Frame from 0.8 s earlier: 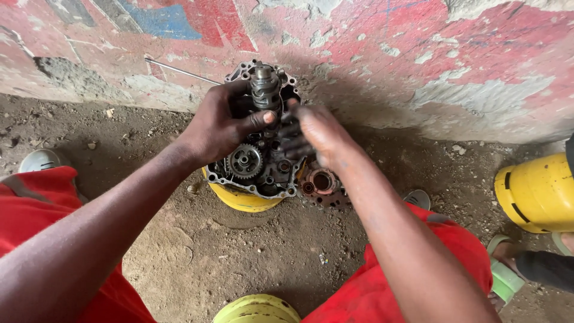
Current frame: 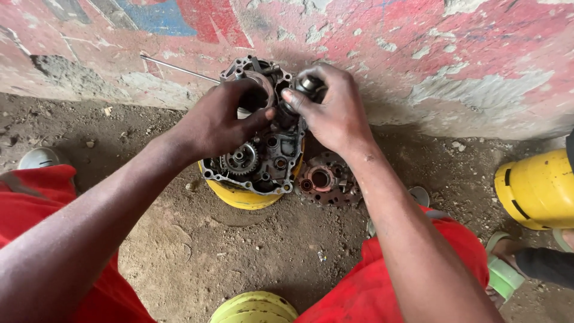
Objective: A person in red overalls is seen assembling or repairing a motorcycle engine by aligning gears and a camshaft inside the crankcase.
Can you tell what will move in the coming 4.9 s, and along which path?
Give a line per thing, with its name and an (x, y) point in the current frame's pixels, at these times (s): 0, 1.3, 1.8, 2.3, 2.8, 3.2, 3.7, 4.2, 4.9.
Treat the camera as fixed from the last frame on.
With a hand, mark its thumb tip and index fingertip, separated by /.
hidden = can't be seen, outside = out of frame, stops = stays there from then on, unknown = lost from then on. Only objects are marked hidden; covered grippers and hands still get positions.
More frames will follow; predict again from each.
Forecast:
grooved metal camshaft (shift drum): (299, 95) (292, 118) (292, 116) (289, 114) (285, 116) stops
left hand: (277, 114)/(268, 101) (264, 152)/(269, 139) (295, 185)/(301, 172) (250, 147)/(256, 146) (228, 142)/(256, 145) (230, 145)/(254, 146) (225, 148)/(257, 150) (229, 150)/(256, 149) (228, 152)/(262, 136)
right hand: (290, 96)/(297, 82) (287, 128)/(282, 110) (287, 124)/(282, 107) (283, 124)/(278, 107) (278, 127)/(274, 108) (275, 129)/(271, 112) (275, 129)/(272, 111) (275, 128)/(271, 111) (272, 132)/(272, 113)

